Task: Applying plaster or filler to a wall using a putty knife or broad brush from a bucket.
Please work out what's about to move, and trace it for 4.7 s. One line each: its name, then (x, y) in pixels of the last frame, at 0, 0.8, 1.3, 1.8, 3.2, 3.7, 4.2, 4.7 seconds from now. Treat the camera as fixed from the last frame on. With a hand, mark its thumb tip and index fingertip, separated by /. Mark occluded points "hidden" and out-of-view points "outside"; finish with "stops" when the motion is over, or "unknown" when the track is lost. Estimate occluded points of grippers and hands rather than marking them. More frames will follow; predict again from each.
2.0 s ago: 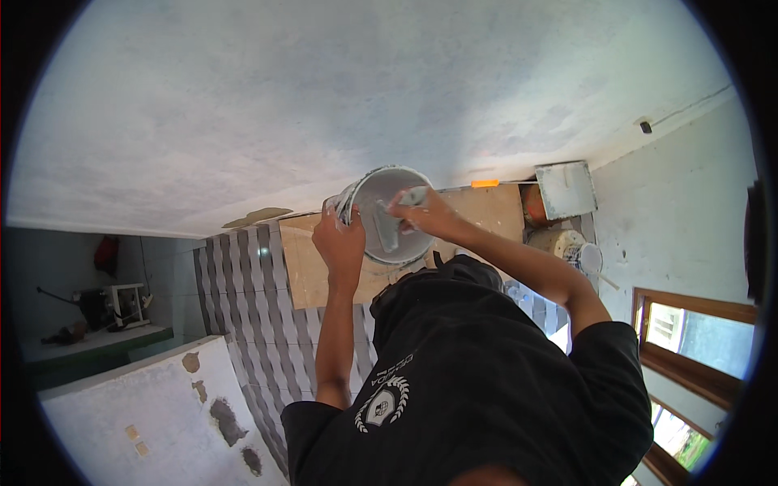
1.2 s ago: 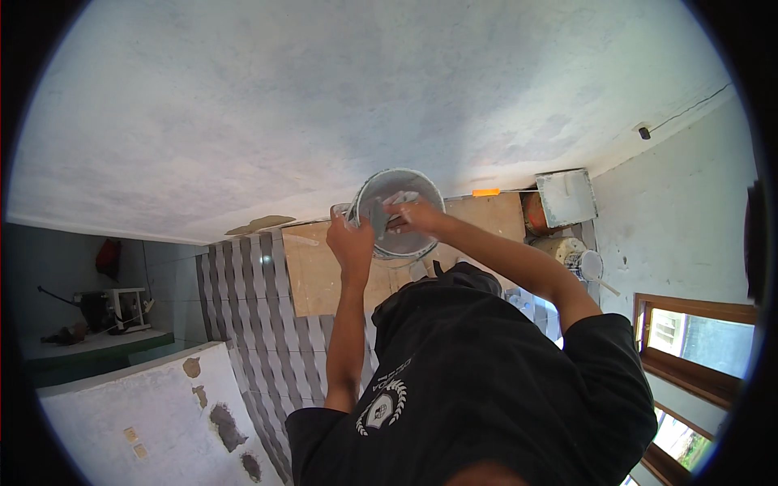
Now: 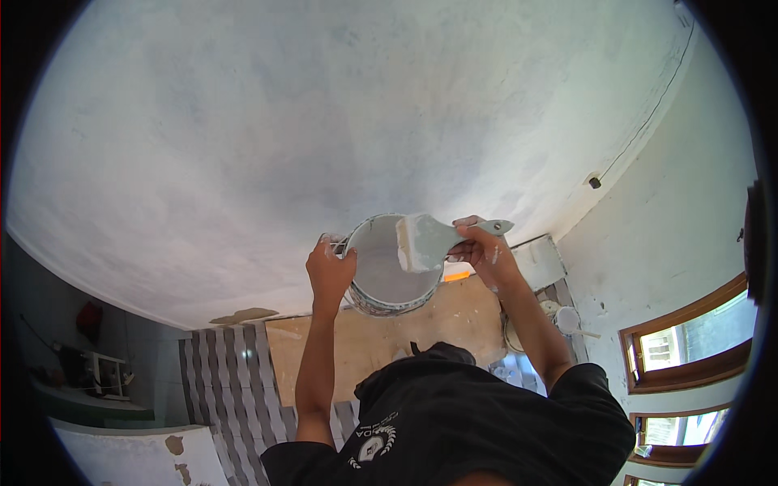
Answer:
white paint bucket with blue label: (393, 264) (408, 251) (399, 262) (392, 260) (379, 265) stops
wide gray-green paintbrush: (438, 241) outside outside (501, 39) (487, 1) (489, 11) outside outside
left hand: (351, 250)/(338, 242) (355, 221)/(341, 209) (355, 233)/(338, 224) (351, 239)/(335, 229) (342, 250)/(328, 242) (344, 254)/(330, 247) stops
right hand: (466, 228)/(458, 225) outside outside (513, 60)/(490, 28) (491, 19)/(481, 1) (500, 20)/(490, 12) unknown

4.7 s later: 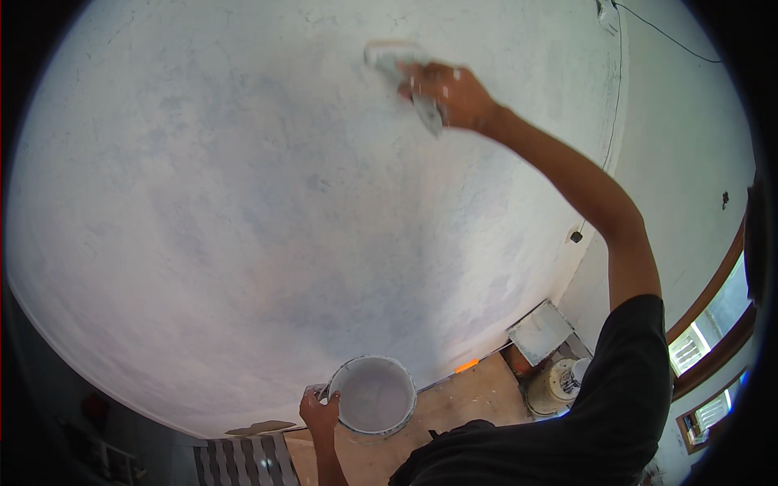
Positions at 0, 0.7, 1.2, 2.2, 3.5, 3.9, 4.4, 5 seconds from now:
wide gray-green paintbrush: (405, 77) outside outside (465, 0) (402, 59) (379, 23) (372, 175) (368, 314)
left hand: (336, 395)/(321, 389) (338, 394)/(325, 389) (336, 395)/(322, 390) (337, 396)/(322, 392) (337, 396)/(324, 391) (344, 394)/(331, 388) (349, 400)/(336, 396) (354, 399)/(341, 397)
right hand: (423, 94)/(403, 83) outside outside outside (419, 81)/(400, 52) (400, 36)/(373, 17) (381, 188)/(364, 175) (368, 318)/(361, 309)

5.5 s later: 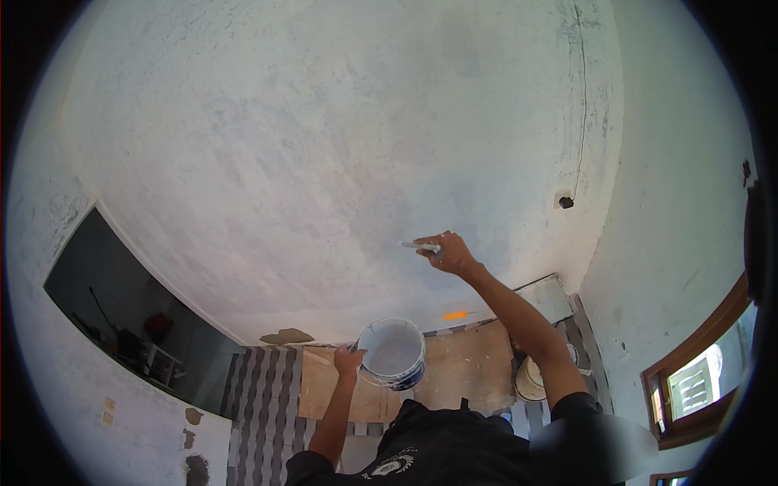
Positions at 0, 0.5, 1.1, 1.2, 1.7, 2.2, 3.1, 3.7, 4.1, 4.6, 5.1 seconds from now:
white paint bucket with blue label: (391, 354) (388, 349) (373, 338) (372, 337) (367, 332) (344, 309) (330, 300) (314, 285) (313, 290) (320, 296) (322, 291)
wide gray-green paintbrush: (421, 247) (395, 122) (395, 137) (381, 106) (380, 113) (349, 103) (369, 93) (334, 130) (321, 289) (332, 303) (327, 294)
left hand: (363, 351)/(350, 348) (361, 351)/(347, 349) (347, 341)/(333, 339) (346, 340)/(333, 338) (340, 333)/(328, 331) (319, 306)/(311, 303) (304, 296)/(297, 290) (291, 279)/(283, 269) (292, 285)/(287, 274) (300, 293)/(296, 280) (299, 290)/(292, 278)
right hand: (421, 251)/(416, 243) (397, 125)/(388, 113) (396, 142)/(387, 132) (386, 107)/(371, 98) (382, 120)/(371, 109) (347, 103)/(348, 95) (362, 96)/(362, 93) (330, 129)/(331, 126) (317, 281)/(323, 286) (328, 299)/(335, 301) (326, 286)/(330, 292)

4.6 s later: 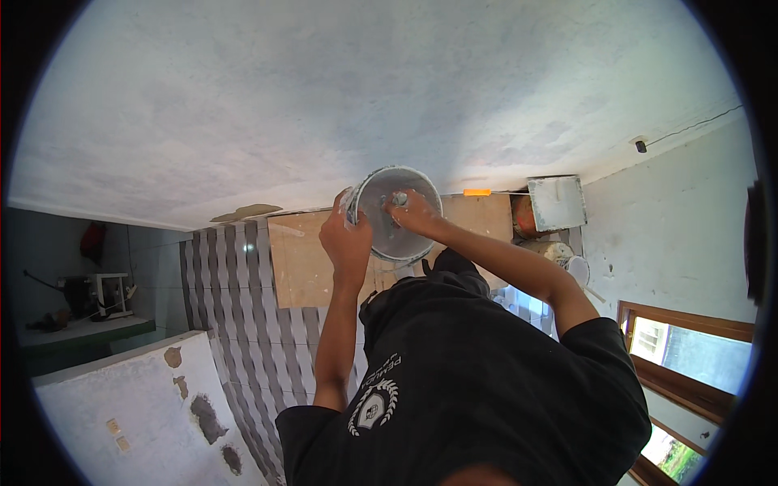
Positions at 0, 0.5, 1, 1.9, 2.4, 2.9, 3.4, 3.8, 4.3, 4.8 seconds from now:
white paint bucket with blue label: (397, 215) (403, 210) (399, 195) (440, 151) (533, 71) (506, 96) (481, 103) stops
wide gray-green paintbrush: (389, 209) (395, 205) (444, 171) (562, 57) hidden hidden hidden hidden hidden hidden
left hand: (360, 211)/(350, 190) (361, 207)/(347, 189) (350, 184)/(326, 163) (390, 72)/(355, 39) outside (466, 1)/outside (438, 27)/(397, 6) (436, 36)/(395, 14) (435, 42)/(394, 20) (429, 41)/(385, 21)
right hand: (385, 205)/(390, 204) (397, 195)/(397, 200) (475, 156)/(474, 157) (618, 35)/(592, 21) unknown

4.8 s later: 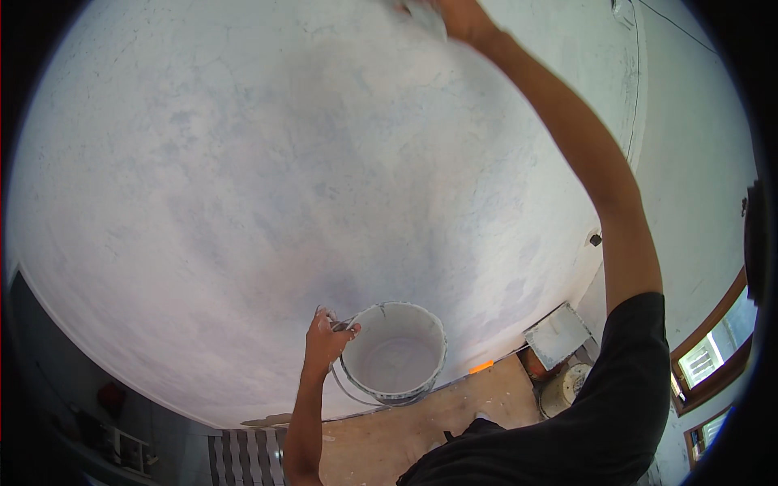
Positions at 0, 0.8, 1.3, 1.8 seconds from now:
wide gray-green paintbrush: (419, 15) (448, 42) (465, 59) (450, 13)
right hand: (408, 13)/outside outside (469, 63)/(454, 46) outside

